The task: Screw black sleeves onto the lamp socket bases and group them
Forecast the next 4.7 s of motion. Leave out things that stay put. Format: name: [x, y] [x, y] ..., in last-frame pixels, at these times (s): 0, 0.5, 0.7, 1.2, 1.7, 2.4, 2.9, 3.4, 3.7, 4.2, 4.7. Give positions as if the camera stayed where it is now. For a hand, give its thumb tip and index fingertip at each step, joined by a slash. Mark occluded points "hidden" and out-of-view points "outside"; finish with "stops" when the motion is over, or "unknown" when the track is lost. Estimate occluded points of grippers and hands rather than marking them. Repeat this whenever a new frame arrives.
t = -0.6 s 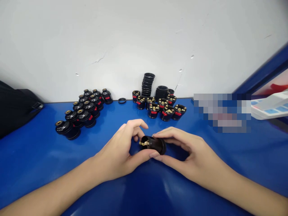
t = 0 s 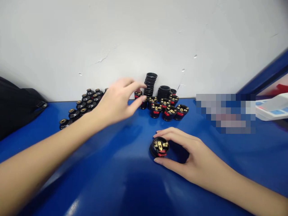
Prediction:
black lamp socket base with red switch: [159, 148] [160, 148] [160, 148] [160, 148] [161, 147] [160, 142] [161, 146] [158, 146] [160, 143] stops
black threaded ring: [152, 153] [152, 153] [152, 153] [152, 153] [153, 152] [169, 143] [168, 147] [165, 144] [167, 142] stops
black domed socket cap: [152, 76] [152, 76] [153, 76] [155, 63] [143, 130] [145, 138] [148, 144] [145, 144] [146, 141] stops
left hand: [143, 97]/[146, 89] [151, 78]/[154, 78] [151, 78]/[152, 79] [154, 64]/[153, 69] [139, 135]/[141, 137] [150, 145]/[150, 132] [151, 137]/[153, 145] [150, 146]/[152, 131] [150, 149]/[152, 128] [153, 153]/[155, 129] [153, 151]/[155, 135]
right hand: [156, 156]/[156, 148] [156, 156]/[158, 148] [156, 156]/[159, 148] [157, 155]/[158, 147] [157, 153]/[156, 140] [161, 147]/[154, 138] [163, 148]/[160, 144] [158, 150]/[159, 141] [159, 146]/[160, 138] stops

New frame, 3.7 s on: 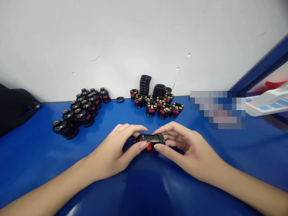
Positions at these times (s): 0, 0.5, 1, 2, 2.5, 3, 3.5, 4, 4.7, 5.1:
black lamp socket base with red switch: [153, 142] [153, 140] [153, 140] [123, 119] [112, 107] [102, 103] stops
black domed socket cap: [140, 140] [141, 141] [141, 141] [123, 113] [111, 103] [101, 98] stops
black lamp socket base with red switch: [139, 101] [139, 101] [139, 101] [139, 101] [139, 101] [139, 101] [139, 101] [140, 101] [134, 126] [134, 132]
left hand: [145, 147]/[147, 127] [148, 151]/[149, 127] [148, 150]/[150, 134] [125, 121]/[125, 104] [130, 131]/[132, 120] [127, 129]/[122, 114] [127, 129]/[122, 113] [137, 112]/[140, 96] [130, 111]/[130, 107] [125, 109]/[127, 104]
right hand: [154, 144]/[155, 136] [153, 143]/[155, 136] [153, 144]/[156, 137] [154, 148]/[147, 141] [154, 149]/[147, 144] [154, 149]/[148, 145] [155, 149]/[148, 144] [156, 151]/[147, 142] [156, 149]/[149, 137] [157, 148]/[149, 136]

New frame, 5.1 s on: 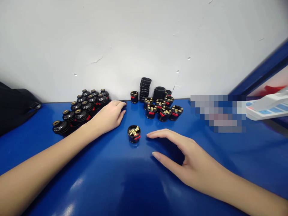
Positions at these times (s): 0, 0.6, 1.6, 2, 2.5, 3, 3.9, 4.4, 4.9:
black lamp socket base with red switch: [134, 134] [134, 134] [140, 135] [147, 139] [147, 142] [145, 137] [146, 139] stops
black threaded ring: [123, 103] [145, 124] [157, 135] [158, 140] [158, 143] [156, 138] stops
left hand: [125, 111]/[127, 106] [127, 138]/[139, 120] [142, 142]/[141, 129] [152, 143]/[146, 137] [154, 135]/[146, 149] [152, 146]/[145, 136] [151, 138]/[144, 142] [147, 153]/[147, 131] [146, 150]/[146, 128]
right hand: [156, 150]/[149, 138] [158, 144]/[152, 132] [157, 143]/[161, 130] [156, 150]/[155, 134] [160, 149]/[156, 144] [153, 149]/[151, 131] [159, 149]/[154, 140] [155, 143]/[152, 133] [154, 143]/[151, 135]

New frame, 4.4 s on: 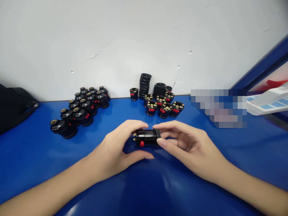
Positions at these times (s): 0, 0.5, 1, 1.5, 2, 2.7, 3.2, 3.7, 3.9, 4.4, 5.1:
left hand: [148, 150]/[148, 128] [146, 148]/[146, 125] [147, 150]/[146, 123] [147, 147]/[144, 122] [145, 147]/[142, 120] [145, 145]/[145, 121] [145, 145]/[142, 119] [144, 142]/[144, 119] [145, 146]/[144, 120] [145, 147]/[143, 120] [144, 144]/[147, 122]

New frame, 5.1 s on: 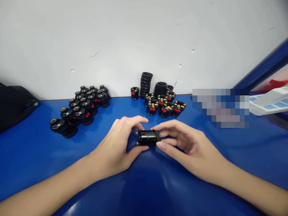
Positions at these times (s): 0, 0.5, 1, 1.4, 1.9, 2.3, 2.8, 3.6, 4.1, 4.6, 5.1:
black lamp socket base with red switch: [148, 137] [148, 136] [147, 139] [147, 139] [148, 138] [149, 140] [147, 136] [153, 143] [153, 143] [154, 143] [155, 139]
black threaded ring: [158, 136] [158, 136] [158, 137] [157, 137] [158, 138] [158, 139] [157, 137] [146, 148] [146, 147] [146, 147] [147, 144]
black domed socket cap: [147, 75] [147, 75] [147, 75] [147, 75] [147, 75] [147, 75] [147, 75] [147, 75] [147, 75] [148, 74] [141, 115]
left hand: [145, 144]/[148, 122] [146, 146]/[143, 119] [149, 150]/[146, 119] [148, 149]/[146, 121] [146, 143]/[145, 134] [147, 146]/[143, 140] [145, 140]/[142, 127] [140, 130]/[140, 120] [140, 84]/[143, 80] [144, 76]/[148, 78] [138, 117]/[142, 120]
right hand: [156, 142]/[154, 132] [156, 142]/[155, 132] [156, 143]/[154, 132] [155, 143]/[154, 133] [156, 144]/[155, 134] [155, 144]/[153, 135] [154, 146]/[151, 130] [154, 149]/[149, 145] [154, 148]/[149, 142] [155, 149]/[150, 143] [155, 145]/[149, 142]

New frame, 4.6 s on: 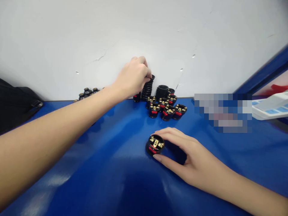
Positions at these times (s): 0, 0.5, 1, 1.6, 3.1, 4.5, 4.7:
black lamp socket base with red switch: [155, 145] [156, 142] [158, 142] [157, 138] stops
black threaded ring: [148, 149] [149, 146] [151, 146] [166, 140] [163, 138] stops
black domed socket cap: [151, 78] [143, 117] [143, 136] [142, 140] [143, 138] stops
left hand: [146, 79]/[150, 81] [140, 120]/[144, 122] [141, 142]/[142, 142] [149, 145]/[149, 132] [147, 134]/[148, 131] [146, 143]/[150, 127] [148, 145]/[150, 131]
right hand: [157, 151]/[152, 145] [157, 147]/[151, 144] [157, 147]/[153, 138] [160, 145]/[150, 133] [157, 147]/[158, 134] [156, 144]/[155, 134] [156, 142]/[155, 135]

